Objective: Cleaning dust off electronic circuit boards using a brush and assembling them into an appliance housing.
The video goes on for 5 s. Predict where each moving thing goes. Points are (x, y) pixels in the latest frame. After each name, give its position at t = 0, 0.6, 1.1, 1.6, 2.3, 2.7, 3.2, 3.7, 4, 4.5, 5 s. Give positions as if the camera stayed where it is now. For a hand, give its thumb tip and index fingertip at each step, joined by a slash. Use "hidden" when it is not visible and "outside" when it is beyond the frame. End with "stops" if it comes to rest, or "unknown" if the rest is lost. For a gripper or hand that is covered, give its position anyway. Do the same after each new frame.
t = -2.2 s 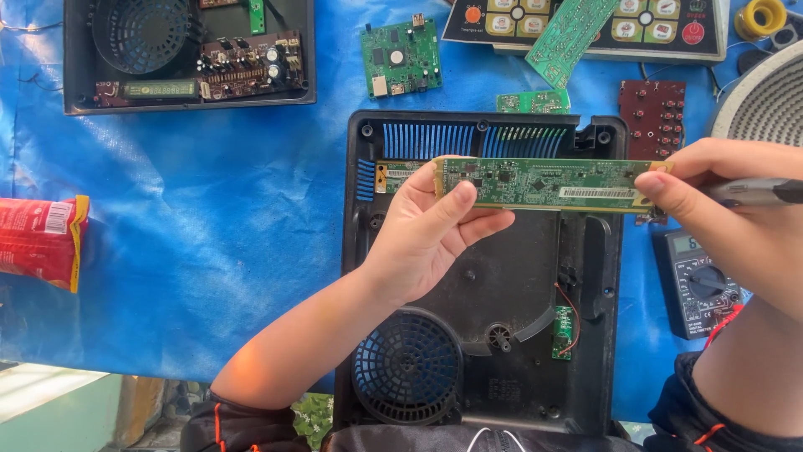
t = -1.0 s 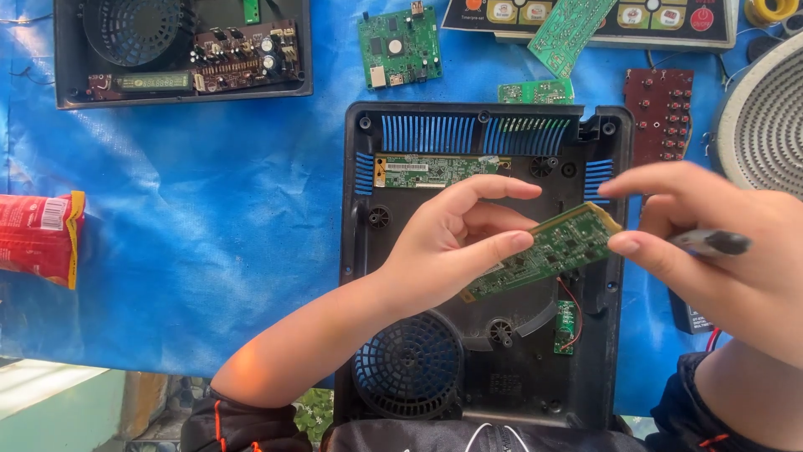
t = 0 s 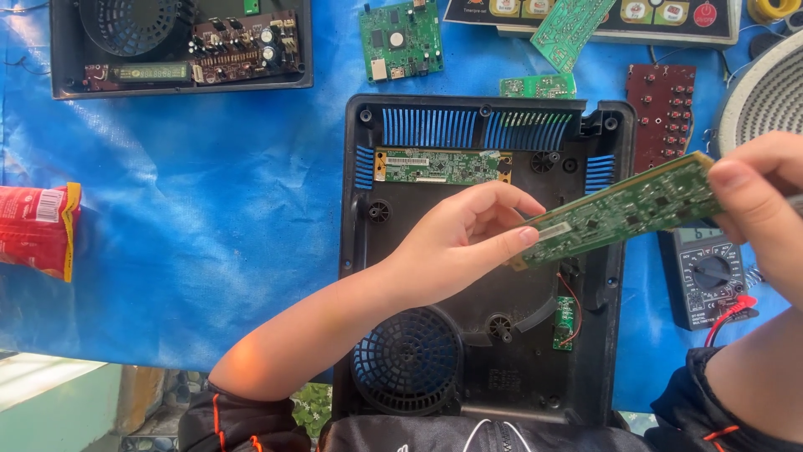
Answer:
long green circuit board: (615, 211) (575, 180) (571, 195) (567, 194) (515, 261) (490, 253) stops
paintbrush with dark handle: (794, 205) (756, 181) (732, 236) (679, 231) (662, 315) (576, 338) (570, 326) (570, 323) (570, 321) (573, 317) (573, 316)
left hand: (531, 234)/(540, 220) (494, 186)/(503, 160) (478, 171)/(493, 152) (475, 169)/(488, 151) (456, 199)/(463, 189) (455, 213)/(457, 220) (468, 248)/(465, 217) (461, 249)/(465, 221) (461, 247)/(469, 218) (462, 247)/(469, 218) (475, 263)/(480, 220)
right hand: (711, 166)/(706, 191) (770, 158)/(722, 168) (637, 247)/(647, 151) (605, 237)/(620, 165) (549, 326)/(577, 297) (485, 316)/(516, 301) (504, 324)/(493, 278) (486, 307)/(490, 287) (484, 306)/(490, 287) (495, 302)/(492, 284) (500, 303)/(493, 283)

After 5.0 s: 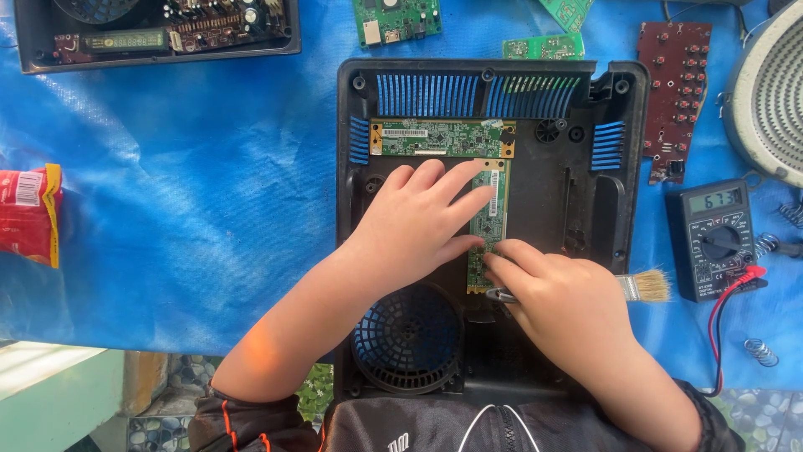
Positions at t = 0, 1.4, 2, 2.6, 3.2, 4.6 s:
long green circuit board: (487, 227) (490, 227) (490, 220) (504, 217) (506, 237) (549, 196)
paintbrush with dark handle: (578, 290) (580, 289) (570, 282) (557, 294) (558, 298) (618, 283)
left hand: (476, 238)/(482, 193) (475, 248)/(483, 196) (452, 228)/(461, 240) (446, 224)/(466, 229) (490, 256)/(498, 238) (457, 217)/(445, 223)
right hand: (503, 279)/(495, 259) (497, 274)/(496, 258) (456, 280)/(512, 257) (494, 280)/(518, 253) (529, 291)/(528, 271) (579, 272)/(577, 262)

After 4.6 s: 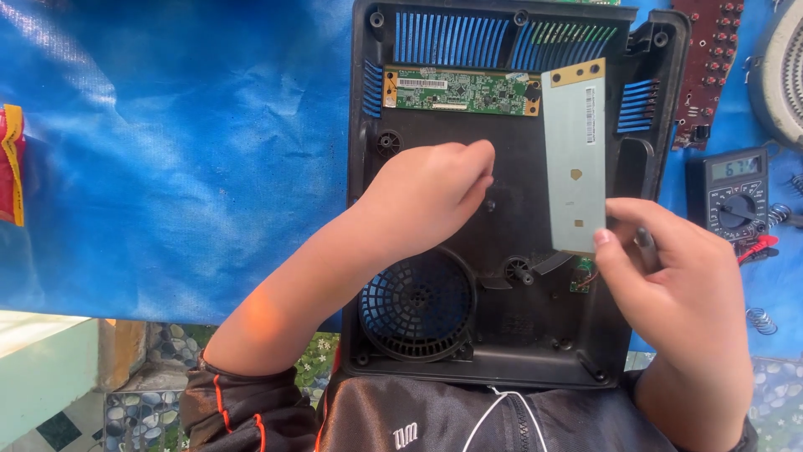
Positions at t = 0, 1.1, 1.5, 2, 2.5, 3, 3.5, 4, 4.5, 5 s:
long green circuit board: (577, 157) (510, 191) (515, 192) stops
paintbrush with dark handle: (647, 249) (581, 299) (608, 280) (609, 272) (608, 261) (610, 258) (614, 256) (613, 260) (654, 269) (775, 153)
left hand: (478, 178)/(465, 183) (453, 181)/(471, 191) (460, 180)/(500, 173) (463, 181)/(506, 169) (492, 236)/(508, 173) (491, 244)/(510, 167) (494, 246)/(511, 166) (496, 245)/(514, 167) (497, 247)/(517, 168) (496, 209)/(507, 173)
right hand: (605, 237)/(603, 228) (514, 256)/(531, 266) (537, 243)/(530, 227) (540, 248)/(525, 224) (542, 252)/(523, 220) (543, 251)/(524, 222) (541, 250)/(524, 222) (543, 254)/(527, 224) (561, 232)/(566, 206) (742, 144)/(781, 101)

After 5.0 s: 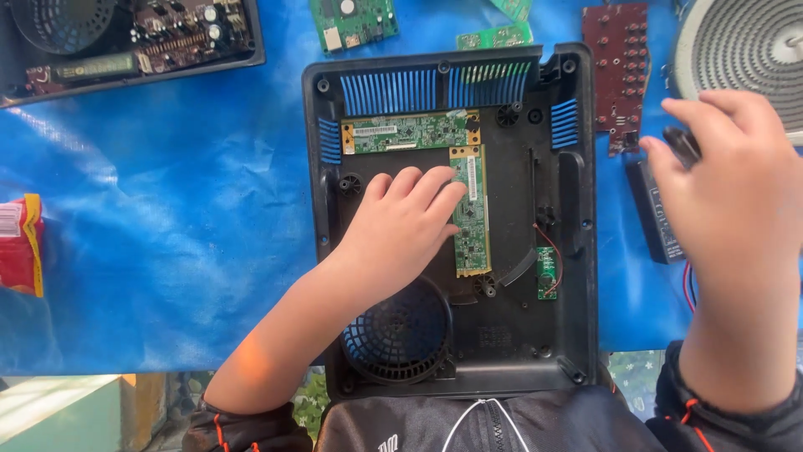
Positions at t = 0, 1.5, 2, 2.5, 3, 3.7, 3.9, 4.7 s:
long green circuit board: (470, 211) (481, 192) (481, 192) (481, 192) (481, 192) (483, 205) (480, 206) (474, 210)
paintbrush with dark handle: (684, 147) (684, 204) (770, 211) (729, 198) (725, 197) (667, 207) (609, 209) (600, 208)
maroon button circuit board: (617, 74) hidden (481, 189) (487, 184) (497, 185) (503, 186) (500, 185) (505, 178)
left hand: (451, 227)/(451, 195) (503, 312)/(491, 256) (470, 210)/(490, 205) (491, 210)/(510, 201) (494, 221)/(472, 165) (467, 216)/(451, 181) (463, 208)/(453, 183) (462, 204)/(441, 171)
right hand: (656, 143)/(677, 102) (598, 266)/(522, 257) (673, 222)/(607, 197) (644, 202)/(610, 201) (644, 202)/(611, 195) (601, 211)/(553, 209) (564, 218)/(509, 220) (549, 225)/(486, 226)

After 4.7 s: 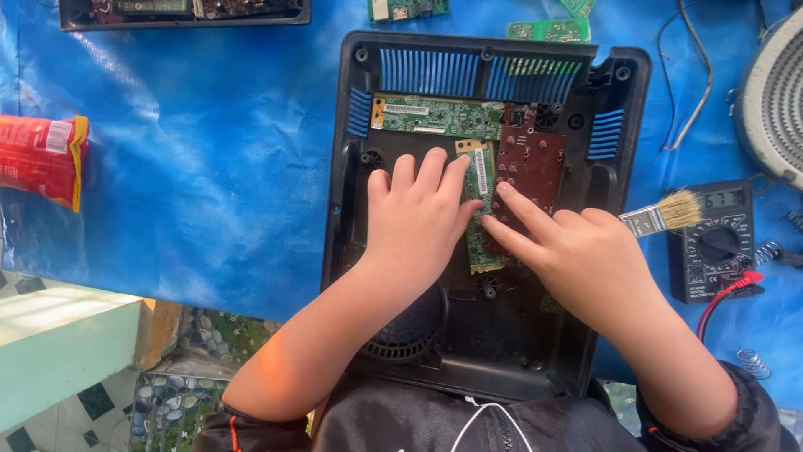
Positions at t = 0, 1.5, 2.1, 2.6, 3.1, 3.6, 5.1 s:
long green circuit board: (481, 205) (478, 203) (459, 197) (461, 203) (463, 198) stops
paintbrush with dark handle: (615, 227) (586, 231) (595, 232) (595, 230) (599, 235) (602, 226) (589, 235)
left hand: (474, 197)/(458, 160) (480, 182)/(455, 140) (458, 185)/(452, 150) (467, 203)/(464, 162) (459, 208)/(464, 159) (461, 204)/(469, 154) (444, 169)/(479, 115)
right hand: (558, 235)/(492, 224) (528, 210)/(501, 226) (525, 212)/(500, 226) (519, 215)/(491, 218) (546, 241)/(498, 212) (544, 217)/(495, 196) (529, 196)/(486, 168)

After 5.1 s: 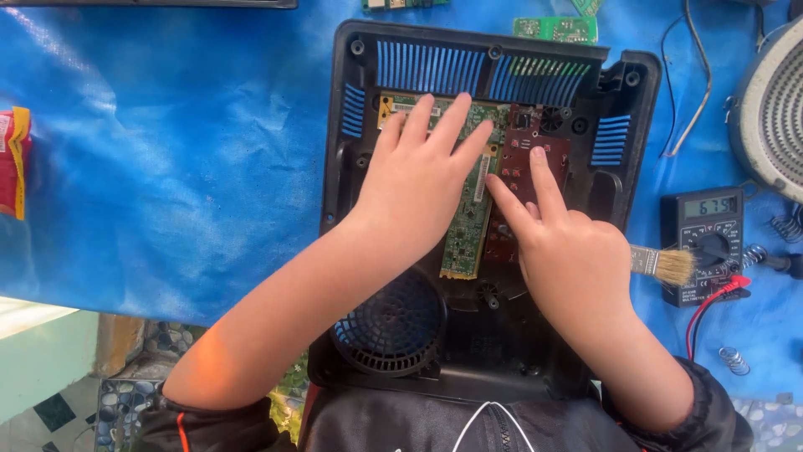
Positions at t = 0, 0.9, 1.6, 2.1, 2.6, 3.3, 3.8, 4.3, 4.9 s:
long green circuit board: (469, 210) (464, 209) (472, 214) (468, 238) (459, 255) (462, 216) (466, 213) (471, 225) (473, 217)
paintbrush with dark handle: (597, 251) (594, 254) (620, 246) (624, 230) (623, 228) (629, 241) (630, 240) (629, 239) (611, 230)
left hand: (445, 178)/(484, 122) (429, 182)/(466, 126) (469, 190)/(508, 143) (500, 202)/(511, 145) (505, 210)/(505, 145) (502, 217)/(511, 159) (464, 196)/(465, 172) (451, 262)/(463, 214) (463, 250)/(480, 204)
right hand: (535, 208)/(491, 179) (534, 223)/(493, 180) (553, 219)/(540, 153) (565, 203)/(556, 140) (563, 193)/(553, 143) (549, 196)/(550, 139) (561, 202)/(548, 141) (556, 199)/(544, 146) (521, 205)/(503, 179)

